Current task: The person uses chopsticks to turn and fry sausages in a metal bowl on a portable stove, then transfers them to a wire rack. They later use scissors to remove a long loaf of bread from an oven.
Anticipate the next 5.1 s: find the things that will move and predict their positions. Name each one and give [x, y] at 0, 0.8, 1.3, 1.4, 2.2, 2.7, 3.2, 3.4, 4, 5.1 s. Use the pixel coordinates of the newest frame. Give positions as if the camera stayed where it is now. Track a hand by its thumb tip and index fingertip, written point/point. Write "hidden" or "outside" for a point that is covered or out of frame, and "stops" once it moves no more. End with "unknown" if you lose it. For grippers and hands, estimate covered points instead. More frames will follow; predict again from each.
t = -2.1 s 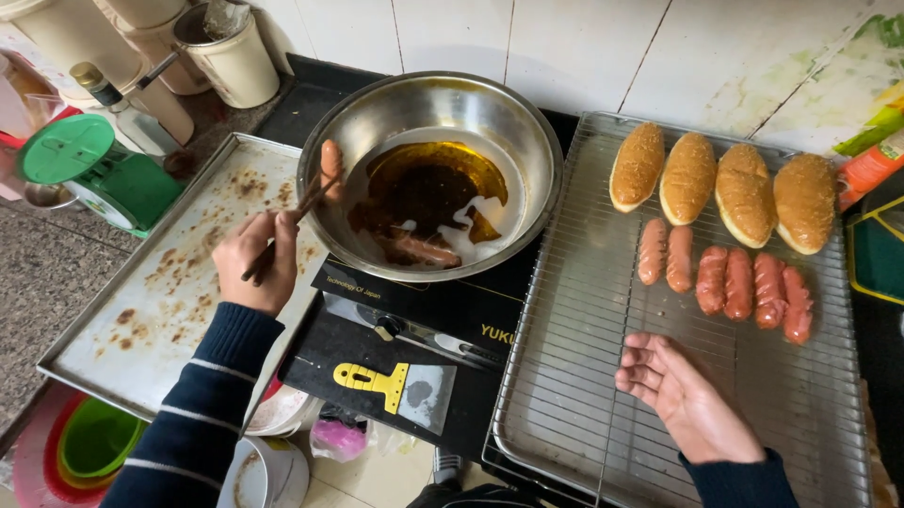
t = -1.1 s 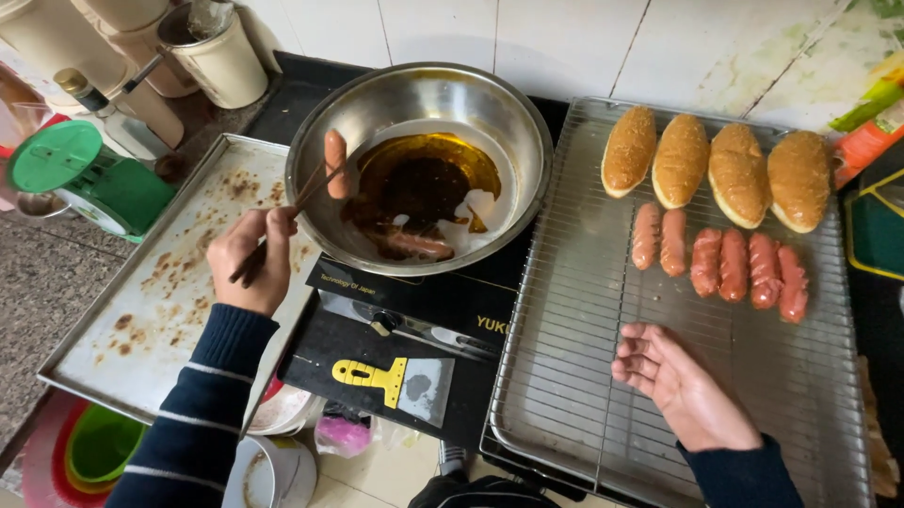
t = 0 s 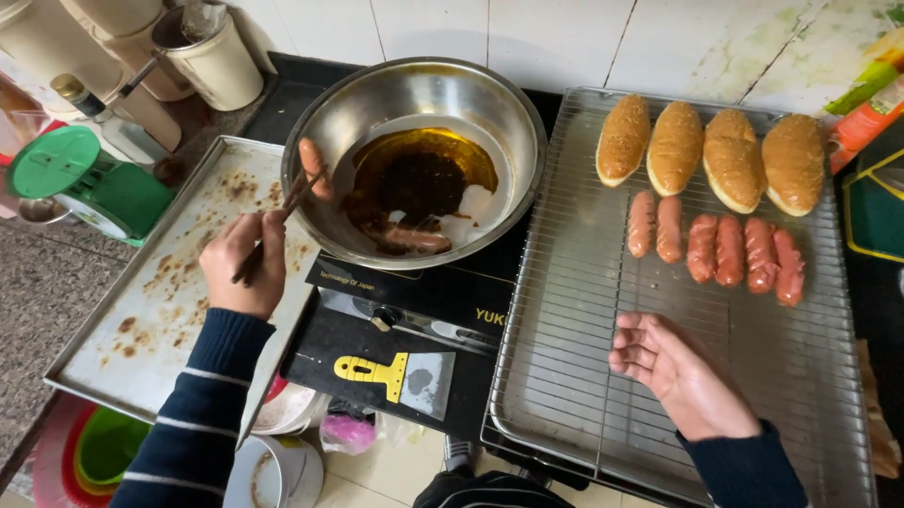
wooden chopsticks: [280, 223] [567, 188] [566, 186] [565, 184] [395, 195] [397, 199] [375, 195] [351, 187] [272, 216] [249, 232]
fried sausage: [315, 169] [612, 215] stops
fried sausage: [417, 240] [417, 240] [417, 240] [417, 240] [417, 240] [410, 234] [408, 216] [403, 200] [343, 167] [311, 165]
left hand: [271, 214]/[268, 246] [572, 157]/[571, 204] [577, 154]/[577, 189] [577, 154]/[578, 185] [419, 192]/[403, 219] [415, 196]/[396, 221] [395, 182]/[354, 200] [359, 177]/[346, 201] [261, 202]/[285, 216] [232, 220]/[257, 219]
right hand: [650, 325]/[621, 325] [684, 344]/[649, 338] [687, 338]/[654, 335] [682, 336]/[648, 332] [661, 322]/[628, 324] [635, 330]/[605, 330] [579, 328]/[549, 329] [514, 335]/[488, 334] [346, 364]/[332, 370] [393, 313]/[372, 318]

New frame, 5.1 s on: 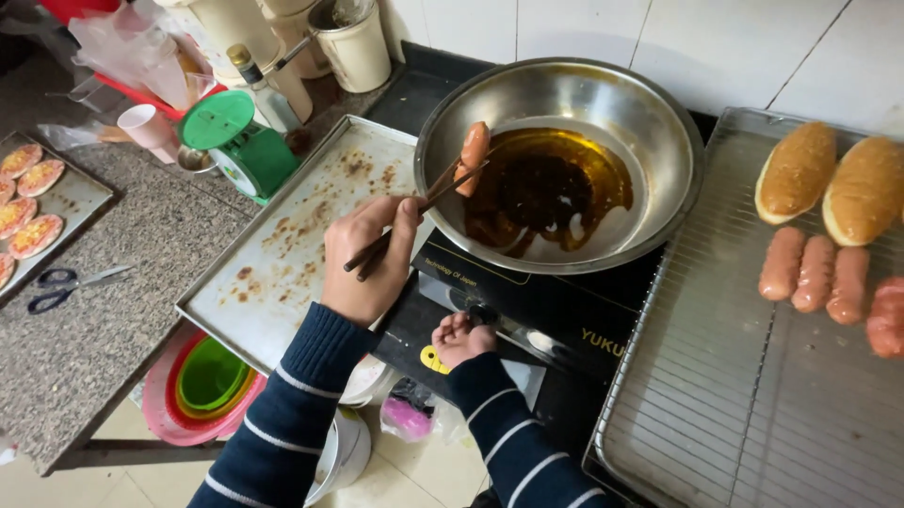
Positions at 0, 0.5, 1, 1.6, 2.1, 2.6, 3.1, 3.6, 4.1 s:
wooden chopsticks: [415, 214] [409, 209] [423, 192] [424, 207] [423, 207] [432, 197] [439, 203] [427, 206] [431, 211]
fried sausage: [472, 158] [473, 151] [495, 136] [480, 150] [476, 151] [477, 150] [495, 149] [488, 152] [469, 160]
left hand: [406, 200]/[423, 203] [402, 195]/[418, 204] [419, 180]/[435, 187] [421, 194]/[432, 203] [420, 191]/[430, 200] [431, 186]/[439, 199] [435, 189]/[444, 198] [429, 190]/[440, 197] [432, 197]/[430, 223]
right hand: [487, 317]/[468, 318] [499, 302]/[461, 331] [804, 286]/[796, 293] [797, 289]/[762, 301] [786, 281]/[758, 294] [801, 284]/[771, 298] [808, 287]/[775, 302] [809, 291]/[780, 304] [811, 298]/[783, 310]

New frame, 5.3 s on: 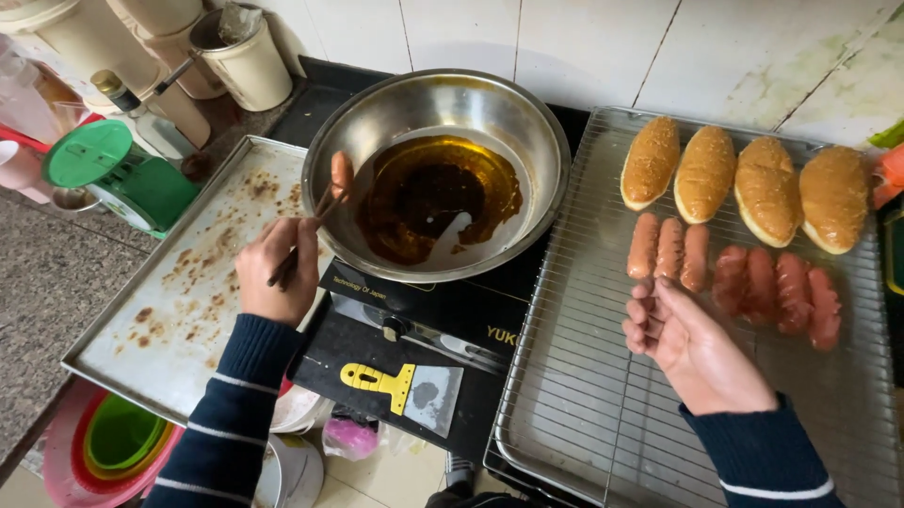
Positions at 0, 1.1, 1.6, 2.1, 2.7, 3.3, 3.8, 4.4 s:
wooden chopsticks: [305, 237] [586, 197] [590, 204] [588, 200] [581, 190] [609, 197] [207, 276] [331, 281]
fried sausage: [340, 176] [614, 236] stops
left hand: [307, 220]/[312, 245] [586, 164]/[594, 215] [592, 175]/[591, 229] [595, 169]/[593, 216] [586, 160]/[592, 189] [633, 167]/[589, 221] [184, 283]/[206, 253] [352, 313]/[338, 286]
right hand: [660, 281]/[642, 296] [760, 345]/[730, 354] [746, 348]/[719, 356] [745, 345]/[717, 354] [749, 350]/[722, 359] [754, 351]/[727, 362] [699, 342]/[685, 356] [554, 354]/[539, 366]

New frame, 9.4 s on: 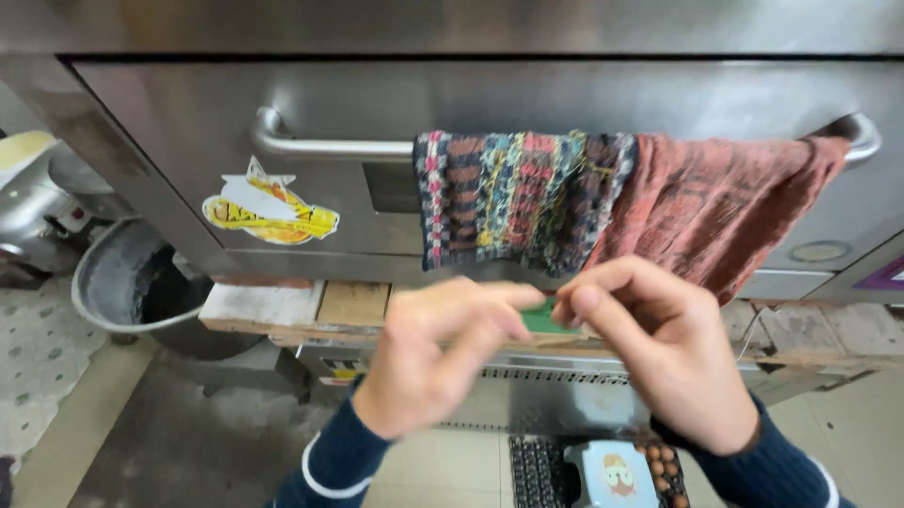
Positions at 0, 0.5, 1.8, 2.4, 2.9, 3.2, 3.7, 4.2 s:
steel oven door: [501, 172] [533, 168] [533, 251] [514, 187] [521, 182] [533, 174] stops
pink towel: [713, 209] [674, 232] [699, 324] [672, 238] [681, 232] [685, 230] [720, 248] [699, 225]
left hand: [503, 310]/[528, 307] [334, 125]/[352, 126] [338, 264]/[343, 283] [337, 147]/[349, 157] [338, 132]/[347, 142] [340, 169]/[349, 180] [669, 203]/[682, 145] [669, 198]/[673, 156]
right hand: [584, 289]/[570, 297] [662, 197]/[669, 139] [671, 320]/[693, 280] [669, 219]/[676, 164] [669, 209]/[674, 152] [722, 213]/[749, 139] [842, 151]/[875, 134] [805, 168]/[807, 151]

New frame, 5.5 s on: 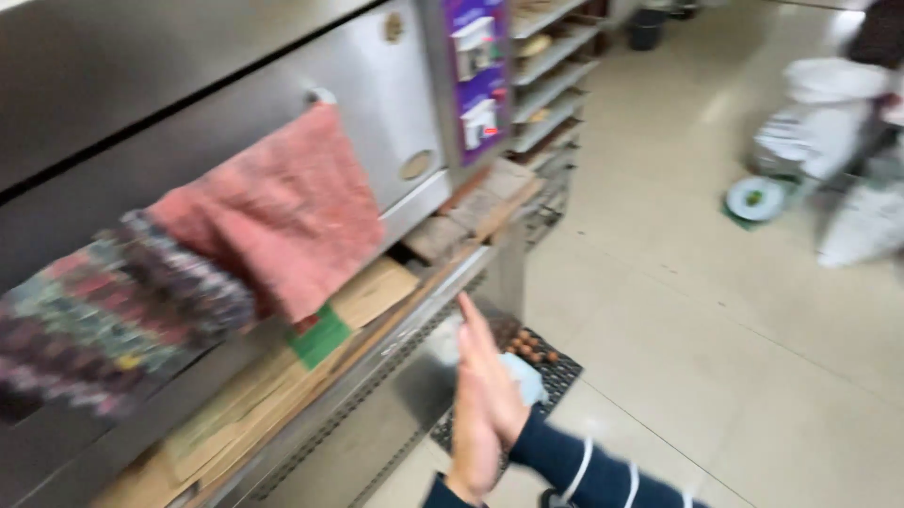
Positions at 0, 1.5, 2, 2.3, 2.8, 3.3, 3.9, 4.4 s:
left hand: [492, 374]/[487, 340] outside outside outside outside outside outside outside

